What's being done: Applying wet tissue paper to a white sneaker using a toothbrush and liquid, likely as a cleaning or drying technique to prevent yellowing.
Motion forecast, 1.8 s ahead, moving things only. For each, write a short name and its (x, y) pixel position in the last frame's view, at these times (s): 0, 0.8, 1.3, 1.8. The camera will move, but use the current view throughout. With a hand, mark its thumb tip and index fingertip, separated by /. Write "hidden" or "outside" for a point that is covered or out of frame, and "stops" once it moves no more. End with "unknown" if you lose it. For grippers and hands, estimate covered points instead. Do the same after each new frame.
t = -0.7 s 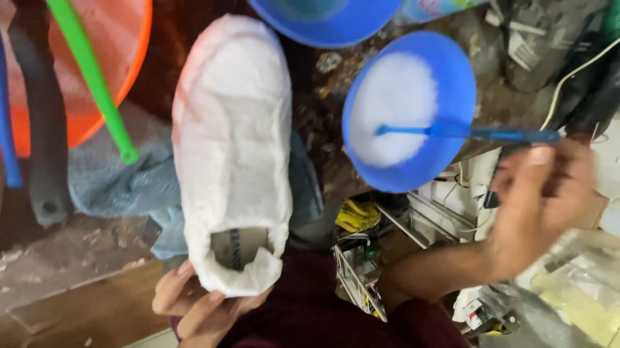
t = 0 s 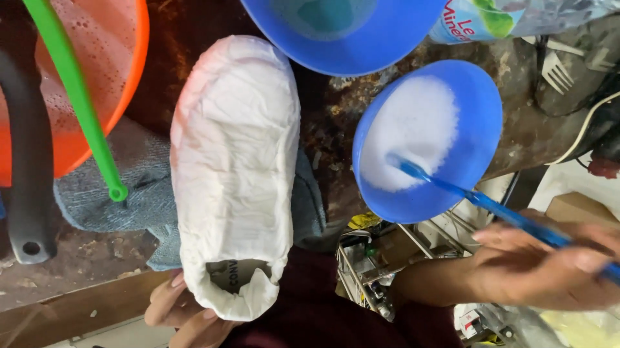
blue toothbrush: (494, 207) (442, 289) (355, 308) (370, 306)
white sneaker wrapped in tissue: (235, 179) (235, 181) (249, 181) (255, 182)
left hand: (208, 318)/(209, 306) (204, 309)/(191, 311) (202, 303)/(202, 311) (195, 300)/(201, 308)
right hand: (589, 254)/(582, 223) (493, 288)/(517, 304) outside/(395, 339) outside

